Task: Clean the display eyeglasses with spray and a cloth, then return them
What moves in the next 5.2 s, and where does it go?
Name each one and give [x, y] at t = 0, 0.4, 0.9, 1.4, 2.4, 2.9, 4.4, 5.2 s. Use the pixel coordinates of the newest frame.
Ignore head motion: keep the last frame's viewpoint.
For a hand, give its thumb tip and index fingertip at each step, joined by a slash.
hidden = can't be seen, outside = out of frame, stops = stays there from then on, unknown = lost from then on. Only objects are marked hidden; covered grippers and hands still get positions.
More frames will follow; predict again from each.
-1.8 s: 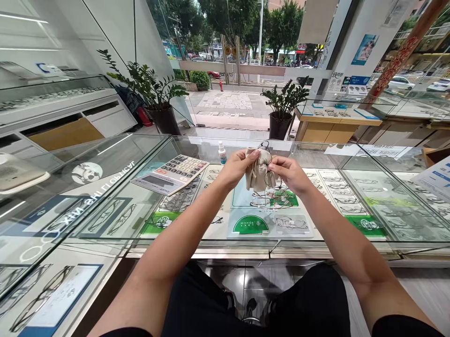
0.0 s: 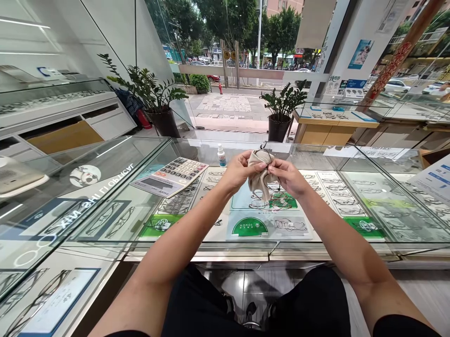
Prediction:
beige cleaning cloth: [259, 172] [256, 171] [252, 177] [259, 170] [253, 162] [223, 185] [215, 188] [215, 188]
black round-frame eyeglasses: [266, 160] [265, 160] [262, 163] [264, 161] [271, 156] [271, 156] [266, 102] [263, 94]
left hand: [271, 169]/[264, 160] [271, 165]/[263, 158] [267, 156]/[258, 164] [267, 169]/[264, 158] [245, 136]/[247, 154] [246, 163]/[240, 176] [264, 124]/[243, 95] [253, 109]/[233, 87]
right hand: [268, 168]/[270, 172] [267, 167]/[266, 173] [261, 174]/[261, 178] [268, 167]/[267, 173] [279, 155]/[280, 160] [283, 152]/[284, 157] [300, 121]/[292, 106] [279, 111]/[290, 86]

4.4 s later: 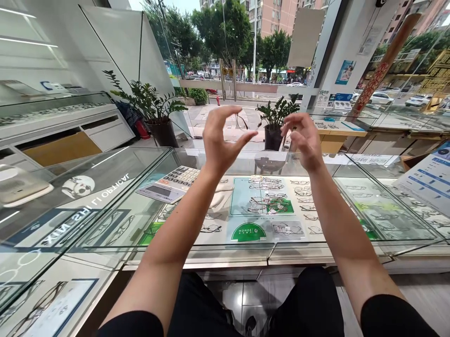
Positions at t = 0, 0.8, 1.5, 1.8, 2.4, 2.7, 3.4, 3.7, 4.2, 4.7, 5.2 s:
left hand: [260, 137]/[242, 113] [251, 126]/[235, 109] [254, 129]/[238, 110] [253, 129]/[239, 110] [253, 129]/[238, 109] [252, 129]/[238, 111] [251, 128]/[240, 113] [252, 128]/[239, 112] [256, 130]/[239, 113] stops
right hand: [289, 135]/[283, 123] [272, 128]/[280, 108] [274, 127]/[277, 108] [275, 129]/[277, 111] [275, 128]/[281, 106] [275, 126]/[281, 104] [274, 128]/[282, 108] [274, 128]/[280, 106] [275, 128]/[278, 108] [276, 129]/[276, 114] [276, 130]/[276, 115]

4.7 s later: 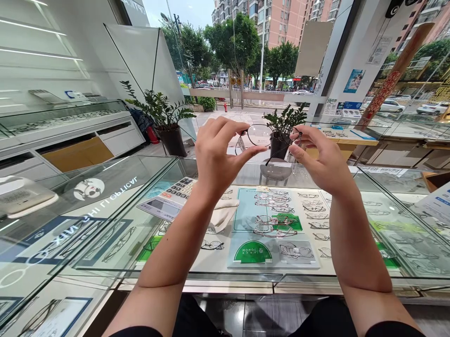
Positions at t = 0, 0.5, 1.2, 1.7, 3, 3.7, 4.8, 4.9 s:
black round-frame eyeglasses: [271, 137] [271, 137] [271, 138] [272, 134] [271, 127] [271, 126] [273, 130] [274, 130]
left hand: [269, 150]/[249, 131] [267, 151]/[251, 131] [257, 148]/[247, 132] [263, 149]/[248, 129] [262, 142]/[242, 113] [263, 139]/[246, 111] [264, 144]/[249, 114] [265, 143]/[249, 114]
right hand: [289, 147]/[289, 129] [290, 148]/[290, 130] [286, 151]/[293, 129] [289, 147]/[293, 123] [307, 130]/[300, 113] [314, 126]/[302, 122] [320, 125]/[302, 130] [319, 124]/[307, 127]

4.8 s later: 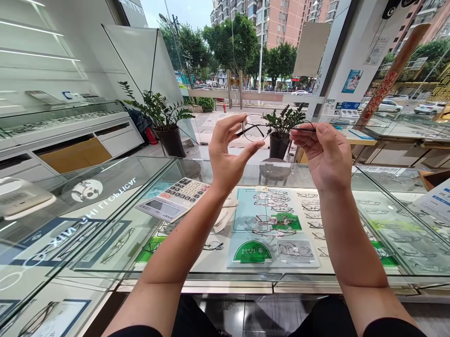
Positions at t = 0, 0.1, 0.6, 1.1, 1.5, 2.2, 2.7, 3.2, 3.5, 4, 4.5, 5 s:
black round-frame eyeglasses: [271, 130] [272, 131] [275, 139] [279, 153] [280, 158] [275, 145] [271, 145] [275, 204] [277, 210] [272, 211] stops
rose-gold thin-frame eyeglasses: [271, 197] [271, 197] [271, 197] [271, 197] [271, 197] [271, 197] [271, 197] [271, 197] [271, 197] [271, 197] [284, 198] [290, 182]
left hand: [263, 144]/[247, 115] [264, 143]/[247, 115] [270, 150]/[258, 125] [281, 164]/[272, 134] [278, 163]/[271, 134] [283, 149]/[274, 156] [267, 149]/[264, 154] [270, 199]/[270, 204] [269, 205]/[269, 207] [270, 206]/[269, 207] [269, 200]/[269, 203] [276, 181]/[275, 184]
right hand: [317, 124]/[300, 130] [316, 124]/[305, 127] [293, 138]/[290, 133] [281, 156]/[283, 158] [282, 157]/[284, 158] [272, 150]/[267, 151] [288, 146]/[297, 165] [302, 142]/[339, 167] [299, 141]/[334, 167] [289, 147]/[327, 168] [289, 150]/[326, 169] [290, 137]/[319, 165]

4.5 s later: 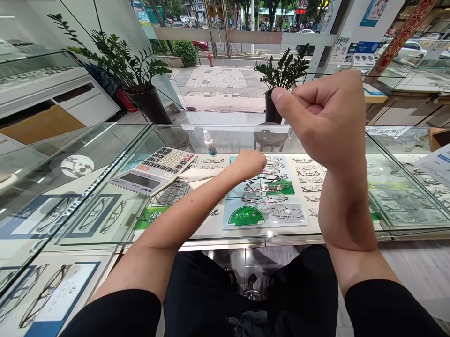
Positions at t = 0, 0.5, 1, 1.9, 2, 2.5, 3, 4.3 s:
rose-gold thin-frame eyeglasses: [271, 166] [271, 141] [238, 63] [235, 68] [233, 66] [231, 70] [227, 69] [229, 79]
left hand: [259, 168]/[259, 171] [265, 146]/[263, 150] [256, 89]/[246, 99] [248, 94]/[239, 103] [250, 95]/[239, 103] [255, 95]/[242, 104] [246, 87]/[237, 98] [240, 84]/[235, 91]
right hand: [277, 96]/[329, 122] [275, 64]/[319, 118] [249, 104]/[257, 114] [310, 65]/[322, 36] [295, 71]/[308, 44] [260, 99]/[243, 80] [267, 95]/[261, 88] [234, 112]/[234, 103]

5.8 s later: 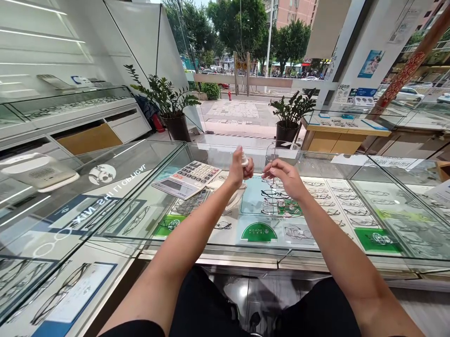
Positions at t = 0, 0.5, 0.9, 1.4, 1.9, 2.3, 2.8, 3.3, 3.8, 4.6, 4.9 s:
rose-gold thin-frame eyeglasses: [271, 164] [262, 169] [262, 169] [275, 160] [276, 159] [277, 163] stops
small spray bottle: [245, 163] [253, 165] [253, 167] [259, 172] [248, 160] [241, 153] [235, 158] stops
left hand: [240, 140]/[245, 168] [257, 149]/[253, 176] [261, 153]/[252, 174] [274, 167]/[254, 180] unknown
right hand: [268, 168]/[268, 173] [263, 174]/[261, 178] [262, 175]/[260, 180] [273, 163]/[271, 167] [274, 163]/[271, 166] [279, 158]/[277, 161] stops

